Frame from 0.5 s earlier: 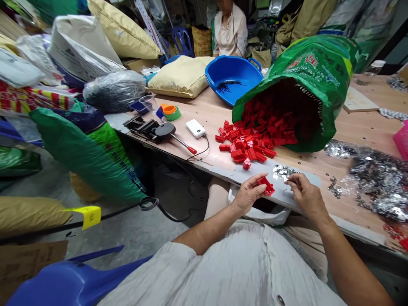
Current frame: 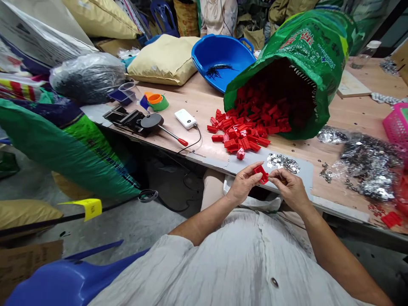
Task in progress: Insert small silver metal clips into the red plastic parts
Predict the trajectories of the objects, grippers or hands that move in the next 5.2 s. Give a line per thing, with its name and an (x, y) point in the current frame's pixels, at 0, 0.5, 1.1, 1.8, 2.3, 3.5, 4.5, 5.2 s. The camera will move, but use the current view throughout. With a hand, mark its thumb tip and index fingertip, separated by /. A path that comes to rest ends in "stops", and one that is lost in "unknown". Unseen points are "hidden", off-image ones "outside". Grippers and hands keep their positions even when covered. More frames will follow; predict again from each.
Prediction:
small yellow-handled screwdriver: (280, 178) (278, 183) (279, 183) (268, 182) (266, 181) hidden (324, 172) (328, 173)
left hand: (263, 176)/(263, 163) (266, 180)/(267, 168) (264, 182)/(265, 171) (263, 182)/(267, 173) (263, 182)/(265, 173) (258, 173)/(262, 176) (255, 192)/(253, 189) (255, 192)/(252, 189)
right hand: (270, 178)/(270, 180) (269, 186)/(267, 185) (273, 183)/(268, 178) (271, 183)/(265, 182) (269, 183)/(265, 180) (272, 183)/(265, 176) (313, 174)/(309, 171) (316, 172)/(314, 174)

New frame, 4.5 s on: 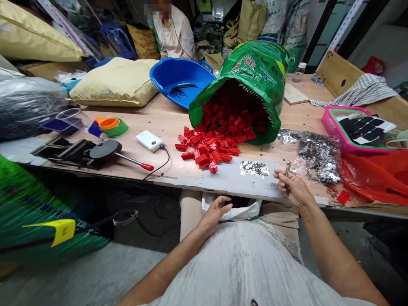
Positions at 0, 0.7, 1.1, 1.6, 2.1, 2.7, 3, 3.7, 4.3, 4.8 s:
red plastic part: (213, 167) (213, 167) (213, 167) (213, 167) (213, 167) (220, 172) (223, 181) (231, 186) (239, 194) (243, 199)
small yellow-handled screwdriver: (287, 171) (289, 171) (289, 171) (289, 184) (296, 181) hidden hidden hidden (265, 184) (262, 194)
small silver metal clip: hidden hidden hidden hidden hidden hidden hidden (285, 159) (250, 184) (245, 191)
left hand: (233, 205)/(232, 201) (233, 205)/(231, 202) (232, 205)/(231, 202) (217, 184)/(216, 178) (220, 172)/(214, 161) (221, 173)/(218, 168) (220, 177)/(221, 169) (231, 186)/(231, 175) (236, 186)/(241, 188) (241, 189)/(242, 195)
right hand: (278, 175)/(276, 172) (280, 172)/(280, 174) (280, 172)/(278, 173) (286, 175)/(285, 180) (289, 179)/(288, 181) (295, 165)/(294, 164) (290, 162)/(290, 162) (288, 159)/(287, 159) (256, 186)/(254, 184) (251, 193)/(243, 195)

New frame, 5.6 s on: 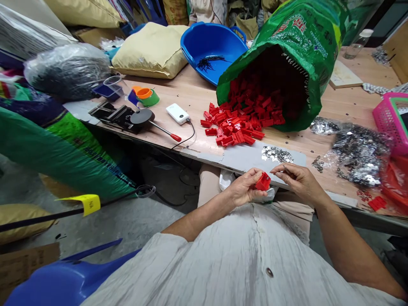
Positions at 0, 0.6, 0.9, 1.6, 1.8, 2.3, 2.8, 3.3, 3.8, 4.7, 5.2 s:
red plastic part: (263, 182) (265, 188) (270, 177) (260, 178) (260, 180) (260, 182) (253, 173) (254, 172) (255, 171) (256, 169) (259, 170)
small yellow-handled screwdriver: (289, 173) (279, 177) (287, 175) (276, 173) (277, 175) (275, 177) (280, 168) (285, 161) (289, 154) (288, 157) (276, 171)
small silver metal clip: hidden hidden hidden hidden hidden hidden hidden hidden (279, 158) (275, 160) (264, 173)
left hand: (263, 171)/(263, 176) (267, 179)/(265, 180) (271, 182)/(271, 172) (262, 182)/(265, 174) (264, 185)/(266, 177) (260, 190)/(262, 180) (253, 178)/(250, 168) (254, 177)/(250, 169) (256, 175)/(255, 165) (259, 173)/(256, 164) (262, 175)/(263, 164)
right hand: (276, 175)/(271, 174) (268, 181)/(274, 182) (274, 175)/(280, 178) (265, 177)/(269, 173) (266, 180)/(269, 175) (268, 184)/(267, 178) (279, 160)/(277, 160) (279, 159)/(277, 160) (280, 156)/(280, 155) (276, 162)/(276, 160) (263, 173)/(267, 172)

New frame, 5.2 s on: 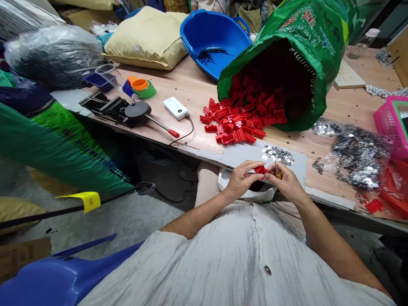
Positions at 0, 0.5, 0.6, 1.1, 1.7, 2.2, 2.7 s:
red plastic part: (261, 171) (260, 171) (261, 171) (253, 163) (252, 163) (252, 163) (249, 164)
small yellow-handled screwdriver: (277, 172) (280, 174) (277, 174) (276, 173) (268, 172) (259, 170) (269, 173)
left hand: (264, 176)/(265, 164) (262, 172)/(262, 162) (264, 176)/(263, 164) (258, 170)/(256, 160) (256, 170)/(260, 161) (256, 170)/(259, 162) (256, 172)/(254, 161)
right hand: (264, 174)/(268, 173) (267, 176)/(270, 175) (265, 176)/(270, 176) (271, 173)/(265, 167) (263, 172)/(258, 169) (261, 172)/(256, 171) (267, 174)/(263, 170)

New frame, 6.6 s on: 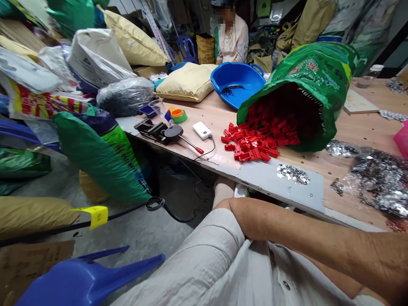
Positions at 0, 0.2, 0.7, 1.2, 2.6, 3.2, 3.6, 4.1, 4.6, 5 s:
red plastic part: hidden hidden hidden hidden (249, 160) (274, 181) (275, 190) (276, 193) (273, 189) (279, 186)
small yellow-handled screwdriver: hidden hidden hidden hidden (307, 182) (296, 182) (294, 184) (292, 186) (292, 193) (296, 194)

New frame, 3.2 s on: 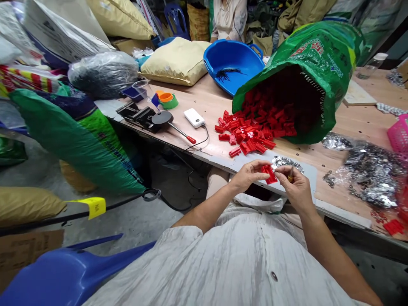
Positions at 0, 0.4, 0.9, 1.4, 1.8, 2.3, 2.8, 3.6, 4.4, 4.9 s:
red plastic part: (269, 174) (270, 183) (270, 186) (268, 182) (274, 179) (272, 179) (272, 178) (272, 182) (270, 182) (273, 186)
small yellow-handled screwdriver: (291, 175) (289, 177) (287, 179) (287, 187) (290, 187) hidden hidden (292, 189) (298, 189) (294, 184)
left hand: (271, 176)/(271, 166) (271, 175)/(274, 175) (271, 174)/(270, 179) (271, 173)/(269, 178) (279, 186)/(277, 173) (275, 183)/(271, 171) (274, 183)/(269, 173) (278, 188)/(277, 177) (275, 188)/(276, 179) (276, 192)/(278, 181)
right hand: (276, 173)/(276, 172) (276, 176)/(274, 175) (275, 178)/(272, 178) (276, 186)/(272, 182) (279, 184)/(275, 184) (334, 187)/(335, 187) (338, 188)/(339, 189) (284, 186)/(280, 185) (287, 186)/(284, 184) (282, 185)/(285, 187)

